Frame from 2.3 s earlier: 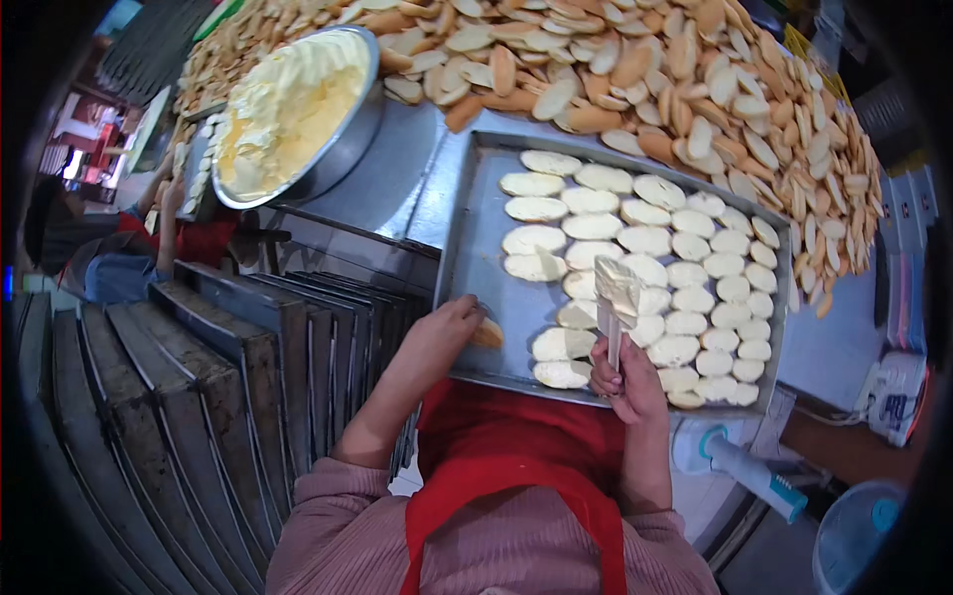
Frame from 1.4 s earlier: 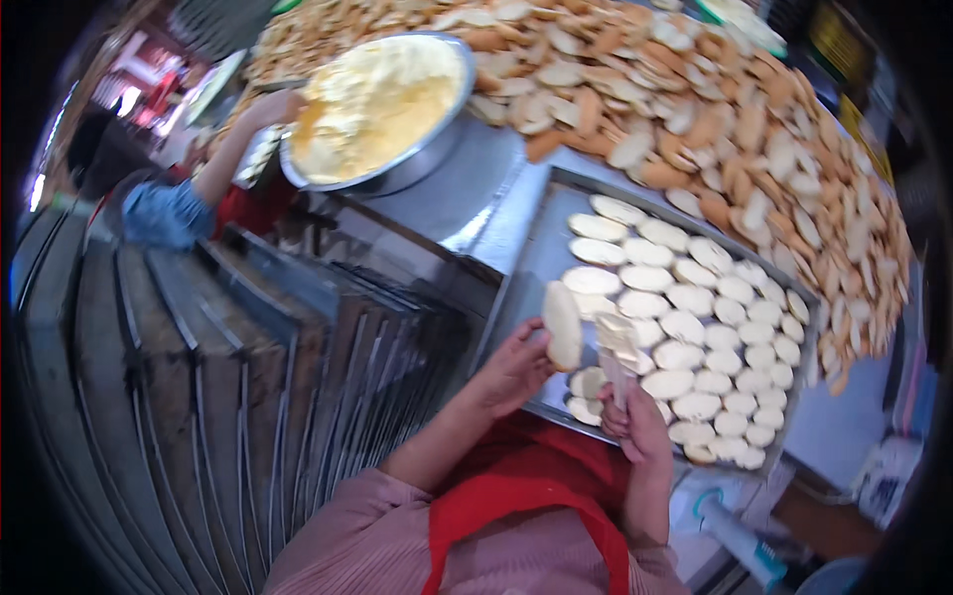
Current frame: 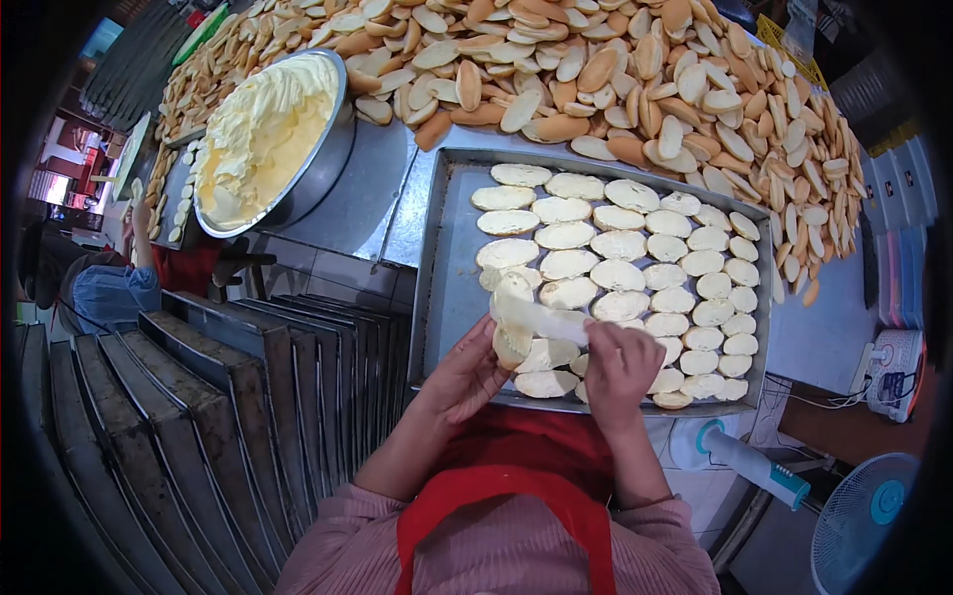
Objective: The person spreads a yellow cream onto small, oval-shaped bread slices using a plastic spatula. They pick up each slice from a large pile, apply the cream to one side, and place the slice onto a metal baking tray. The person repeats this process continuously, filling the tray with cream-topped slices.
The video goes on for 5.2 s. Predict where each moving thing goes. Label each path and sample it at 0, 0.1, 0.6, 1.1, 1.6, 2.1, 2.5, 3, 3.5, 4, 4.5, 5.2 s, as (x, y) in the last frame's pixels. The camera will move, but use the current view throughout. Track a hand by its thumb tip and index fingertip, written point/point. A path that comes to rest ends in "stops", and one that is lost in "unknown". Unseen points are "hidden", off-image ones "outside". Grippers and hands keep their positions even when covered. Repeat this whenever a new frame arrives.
plastic spatula: (548, 321) (547, 348) (608, 280) (584, 322) (558, 352) (569, 349) (542, 351) (568, 303) (588, 296) (591, 300) (540, 294) (546, 282)
oval bread slice: (512, 324) (504, 308) (531, 351) (513, 318) (499, 343) (497, 341) (488, 351) (489, 348) (490, 337) (494, 326) (499, 323) (504, 324)
left hand: (486, 328)/(510, 305) (482, 322)/(502, 301) (509, 352)/(531, 331) (515, 345)/(495, 295) (513, 339)/(452, 328) (513, 343)/(456, 334) (507, 345)/(451, 333) (508, 348)/(451, 332) (496, 352)/(471, 313) (465, 348)/(461, 282) stops
right hand: (599, 345)/(595, 326) (599, 365)/(590, 353) (632, 314)/(639, 305) (608, 352)/(602, 348) (580, 379)/(585, 368) (586, 380)/(592, 369) (568, 378)/(575, 368) (586, 346)/(594, 334) (613, 336)/(618, 329) (612, 340)/(618, 331) (576, 319)/(582, 307) (587, 310)/(592, 295)

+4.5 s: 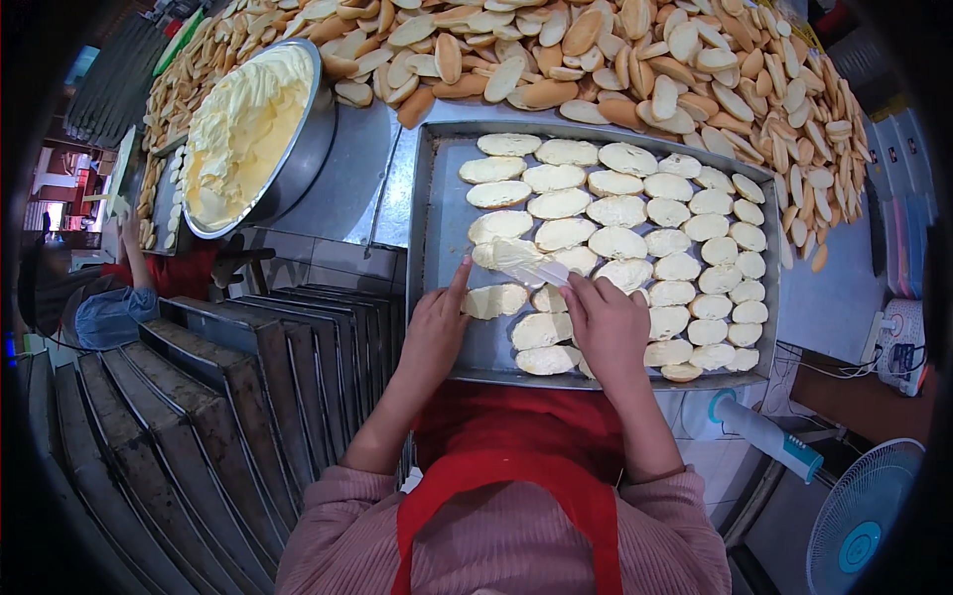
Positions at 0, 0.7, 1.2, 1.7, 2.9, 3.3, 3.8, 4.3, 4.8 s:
plastic spatula: (536, 268) (541, 255) (579, 240) (537, 199) (600, 238) (592, 283) (576, 291) (611, 254) (616, 260)
cream-topped oval bread slice: (499, 254) (502, 250) (512, 250) (516, 237) (502, 284) (495, 286) (500, 292) (484, 269) (505, 254)
left hand: (465, 320)/(463, 260) (469, 324)/(459, 260) (482, 267)/(476, 254) (501, 272)/(487, 245) (490, 315)/(463, 293) (484, 320)/(452, 297) (493, 325)/(461, 302) (474, 281)/(459, 264) (488, 271)/(477, 249)
right hand: (575, 292)/(581, 279) (585, 282)/(591, 266) (610, 272)/(618, 264) (568, 234)/(568, 234) (623, 287)/(624, 277) (626, 327)/(629, 316) (616, 330)/(619, 317) (642, 296)/(644, 288) (644, 302)/(646, 294)

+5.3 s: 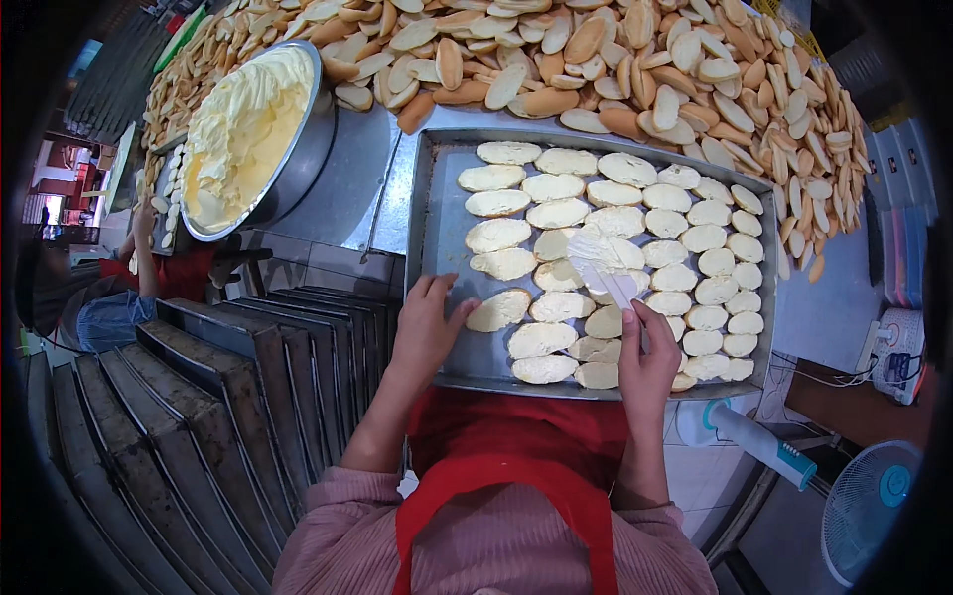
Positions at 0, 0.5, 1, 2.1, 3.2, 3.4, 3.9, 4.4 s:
plastic spatula: (605, 268) (619, 270) (627, 270) (321, 100) (301, 112) (291, 84) (274, 121) (351, 246)
pale oval bread slice: (505, 85) (505, 85) (505, 82) (362, 302) (343, 292) (337, 294) (334, 295) (303, 273)
left hand: (472, 311)/(457, 286) (469, 312)/(457, 303) (546, 114)/(542, 104) (356, 309)/(378, 288) (339, 306)/(356, 286) (336, 307)/(350, 285) (332, 306)/(343, 284) (307, 289)/(315, 262)
right hand: (634, 313)/(636, 305) (645, 313)/(646, 304) (653, 314)/(654, 308) (323, 112)/(324, 122) (310, 143)/(315, 146) (322, 86)/(332, 79) (299, 117)/(310, 113) (388, 239)/(393, 228)

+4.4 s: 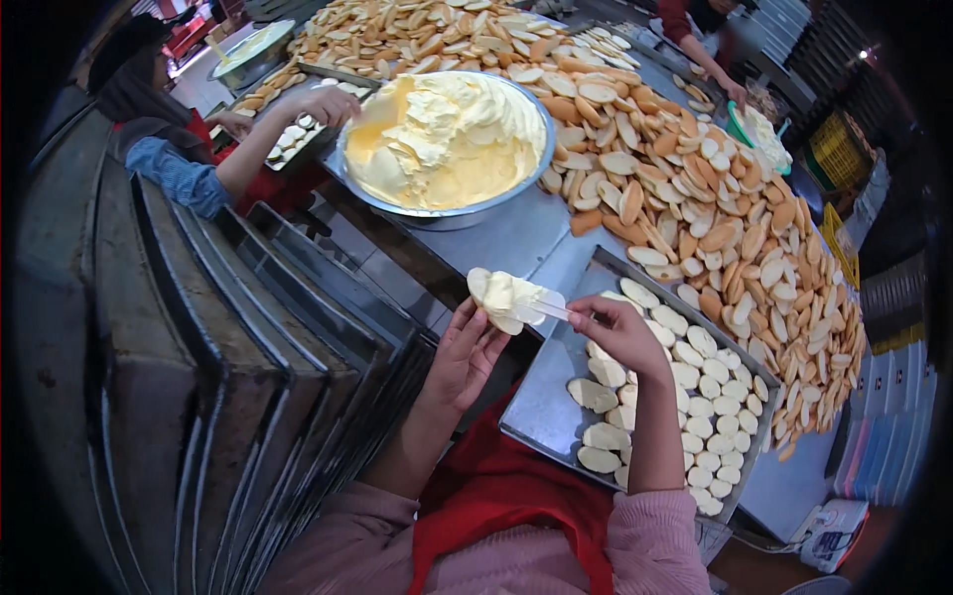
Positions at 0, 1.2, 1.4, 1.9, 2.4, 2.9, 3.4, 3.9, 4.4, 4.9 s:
plastic spatula: (530, 302) (662, 382) (627, 410) (637, 408) (631, 410) (632, 416) (603, 452) (634, 403) (621, 413) (667, 436)
pale oval bread slice: (493, 300) (612, 419) (606, 415) (600, 414) (593, 410) (590, 418) (584, 411) (585, 425) (594, 399) (559, 409)
left hand: (481, 314)/(487, 294) (598, 410)/(607, 396) (589, 402)/(599, 389) (578, 396)/(595, 394) (569, 394)/(589, 397) (577, 407)/(588, 396) (571, 401)/(581, 391) (570, 415)/(597, 421) (577, 403)/(586, 388) (553, 425)/(553, 387)
right hand: (573, 317)/(569, 309) (675, 411)/(650, 413) (654, 431)/(631, 435) (662, 433)/(635, 437) (656, 432)/(638, 434) (657, 436)/(630, 445) (643, 459)/(616, 464) (648, 426)/(621, 439) (635, 439)/(605, 450) (673, 458)/(639, 465)

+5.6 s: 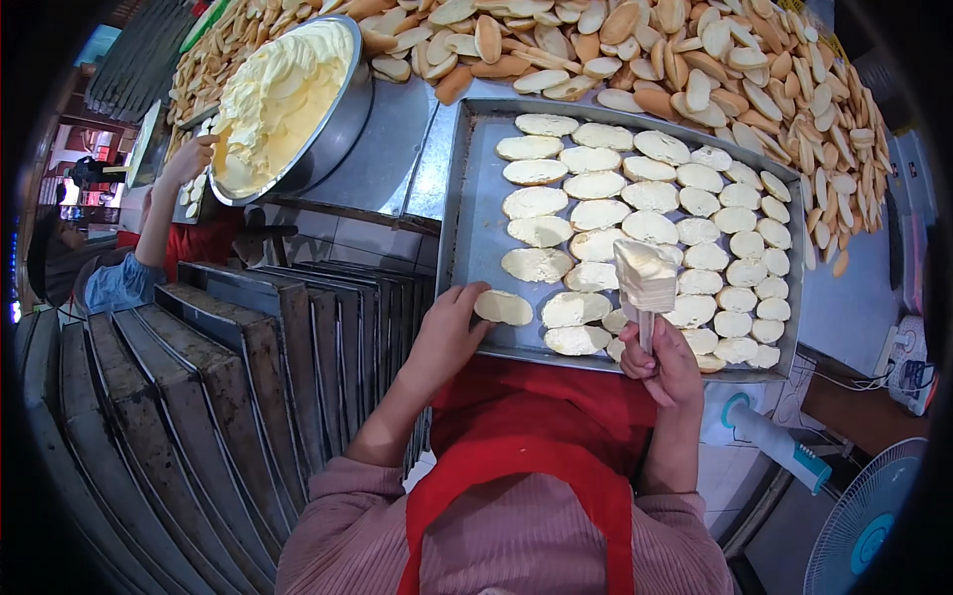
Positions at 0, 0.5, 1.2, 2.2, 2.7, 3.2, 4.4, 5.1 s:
plastic spatula: (646, 289) (643, 287) (568, 297) (624, 270) (627, 253) (616, 234) (642, 218) (644, 222)
pale oval bread slice: (503, 308) (519, 298) (521, 298) (521, 298) (521, 298) (521, 298) hidden hidden
long oval bread slice: (488, 39) (488, 39) (488, 39) (485, 37) (477, 48) (569, 209) (578, 290) (581, 309)
left hand: (491, 323)/(486, 289) (506, 319)/(495, 276) (524, 312)/(472, 352) (490, 52)/(474, 34) (482, 50)/(471, 44) (555, 221)/(564, 200) (561, 284)/(576, 256) (559, 293)/(585, 278)
right hand: (665, 320)/(620, 336) (661, 322)/(619, 335) (607, 324)/(575, 347) (651, 305)/(618, 319) (655, 293)/(619, 308) (651, 266)/(614, 285) (674, 257)/(659, 255) (677, 265)/(684, 254)

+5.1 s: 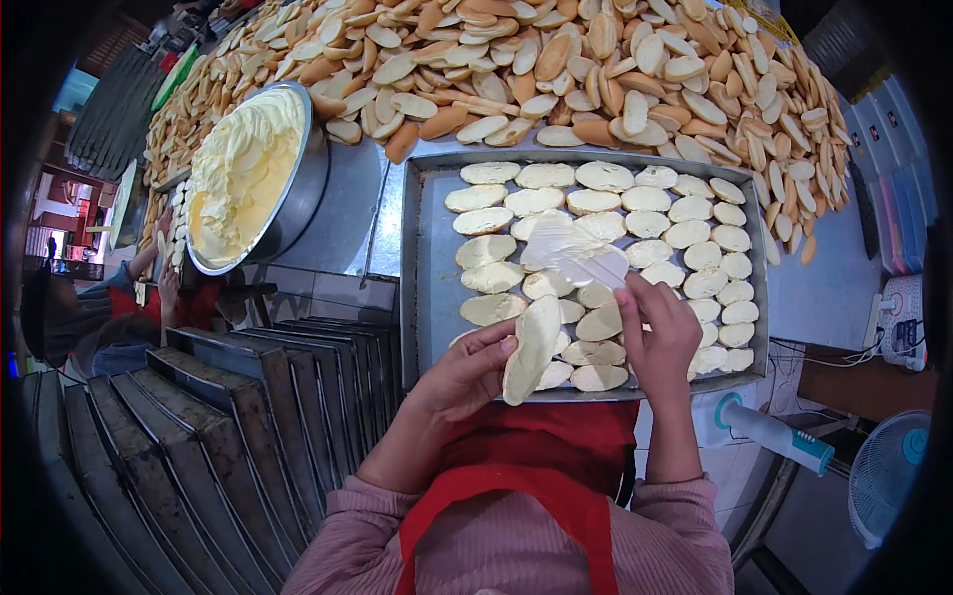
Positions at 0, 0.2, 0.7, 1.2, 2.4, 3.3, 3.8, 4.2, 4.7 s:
plastic spatula: (584, 259) (570, 295) (562, 337) (543, 330) (554, 345) (539, 321) (524, 352) (585, 308) (584, 305)
long oval bread slice: (532, 350) (517, 330) (508, 318) (498, 313) (477, 306) (456, 364) (455, 361) (442, 369) (459, 377)
left hand: (507, 338)/(535, 319) (495, 319)/(521, 300) (485, 310)/(508, 291) (474, 306)/(493, 282) (440, 317)/(449, 282) (472, 388)/(434, 366) (473, 392)/(432, 364) (444, 384)/(431, 357) (444, 384)/(442, 364)
right hand: (621, 295)/(628, 283) (611, 318)/(604, 314) (598, 348)/(581, 350) (580, 352)/(552, 363) (592, 364)/(568, 368) (572, 353)/(536, 377) (562, 369)/(531, 396) (612, 338)/(576, 354) (612, 336)/(576, 353)

